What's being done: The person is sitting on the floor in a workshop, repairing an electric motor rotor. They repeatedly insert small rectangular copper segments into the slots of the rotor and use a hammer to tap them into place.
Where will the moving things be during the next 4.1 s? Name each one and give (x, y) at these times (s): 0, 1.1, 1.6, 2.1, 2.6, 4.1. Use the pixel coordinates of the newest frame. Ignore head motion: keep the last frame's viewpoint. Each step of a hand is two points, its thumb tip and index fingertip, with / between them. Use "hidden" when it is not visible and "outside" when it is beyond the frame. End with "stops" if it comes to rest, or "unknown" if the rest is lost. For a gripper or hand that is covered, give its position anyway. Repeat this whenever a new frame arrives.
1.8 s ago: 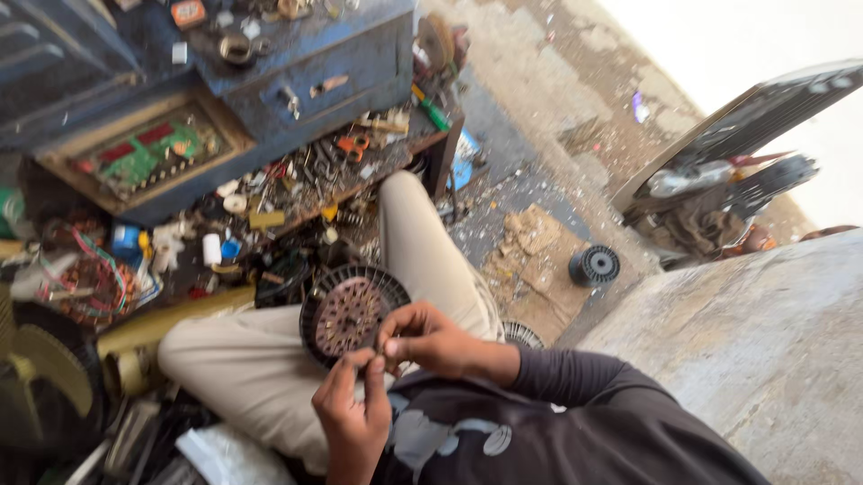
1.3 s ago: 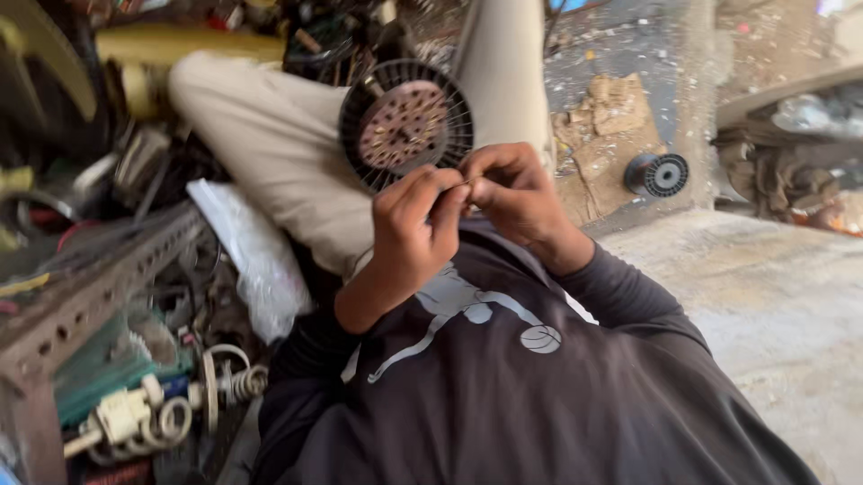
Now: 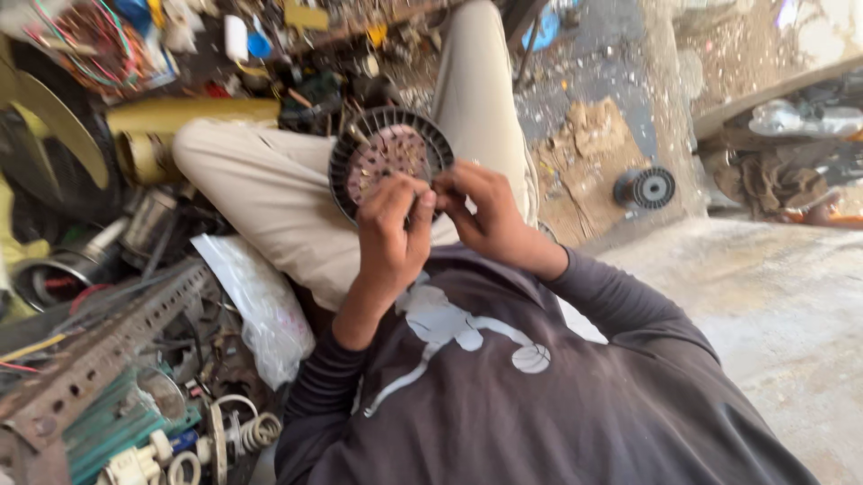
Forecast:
small thin copper piece: (434, 190) (430, 203) (424, 215) (426, 223) (425, 226) (438, 196)
left hand: (429, 192)/(425, 199) (421, 208)/(421, 210) (421, 222)/(420, 231) (424, 227)/(422, 234) (420, 229)/(421, 237) (436, 196)/(433, 195)
right hand: (441, 198)/(444, 194) (444, 205)/(447, 199) (433, 221)/(429, 216) (435, 223)/(433, 223) (436, 230)/(433, 230) (450, 197)/(446, 194)

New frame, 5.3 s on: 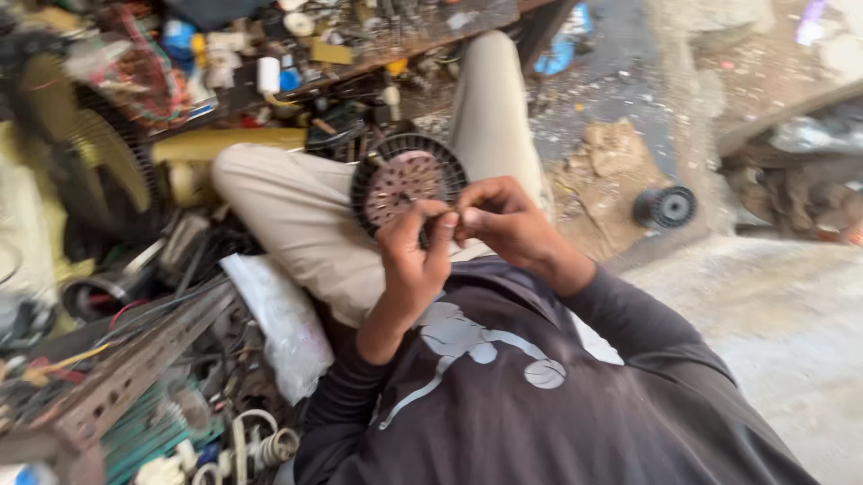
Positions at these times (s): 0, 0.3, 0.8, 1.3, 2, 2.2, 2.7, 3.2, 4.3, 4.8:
small thin copper piece: (456, 212) (457, 221) (464, 234) (461, 234) (435, 219) (454, 221) (447, 210) (433, 216) (426, 245) (421, 241)
left hand: (449, 210)/(443, 214) (455, 222)/(451, 230) (460, 238)/(457, 242) (458, 235)/(455, 241) (437, 223)/(445, 213) (462, 231)/(458, 221) (440, 218)/(435, 209) (429, 221)/(424, 222) (419, 249)/(414, 246) (425, 249)/(418, 257)
right hand: (470, 213)/(460, 215) (471, 226)/(462, 229) (467, 243)/(461, 241) (468, 241)/(470, 240) (456, 229)/(443, 223) (453, 233)/(450, 231) (457, 215)/(455, 214) (451, 213)/(454, 218) (432, 244)/(433, 245) (433, 247)/(433, 244)

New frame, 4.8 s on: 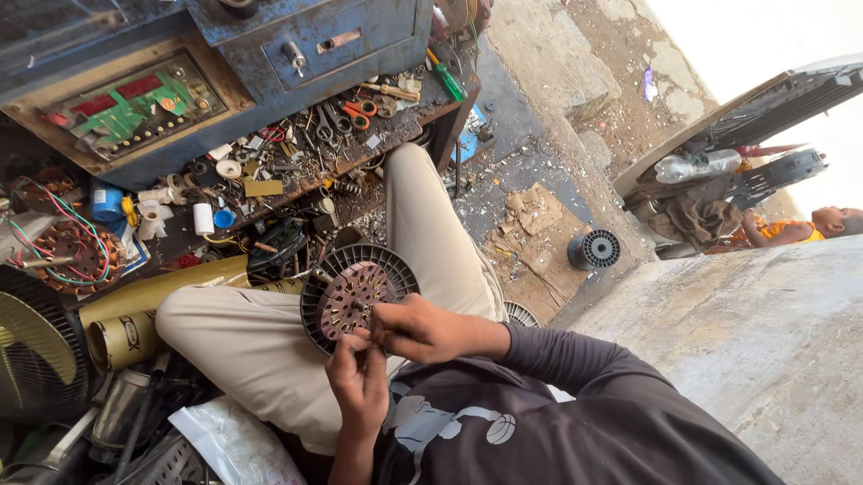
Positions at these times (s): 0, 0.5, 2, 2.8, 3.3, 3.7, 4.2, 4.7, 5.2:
round slotted motor rotor with shaft: (353, 299) (353, 299) (357, 312) (356, 315) (355, 314) (361, 283) (338, 280) (335, 279) (352, 306)
left hand: (379, 341)/(374, 350) (368, 337)/(364, 342) (329, 312)/(323, 295) (253, 323)/(223, 312) (295, 304)/(290, 284) (339, 293)/(326, 273) (321, 294)/(313, 271) (333, 296)/(311, 270) (356, 316)/(317, 293)
right hand: (385, 339)/(385, 336) (378, 346)/(368, 335) (388, 291)/(395, 285) (404, 288)/(409, 283) (398, 288)/(404, 283) (391, 285)/(399, 275) (352, 295)/(359, 286) (355, 298)/(357, 283) (364, 306)/(350, 274)

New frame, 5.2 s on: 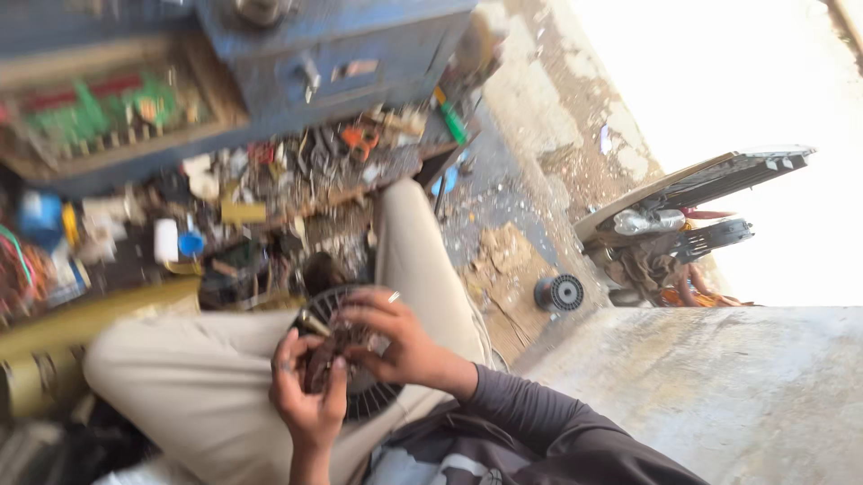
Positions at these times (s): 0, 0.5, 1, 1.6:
left hand: (336, 362)/(295, 332) (340, 350)/(306, 315) (341, 351)/(319, 319) (362, 375)/(324, 362)
right hand: (352, 356)/(345, 320) (365, 355)/(356, 329) (363, 347)/(356, 329) (367, 356)/(368, 342)

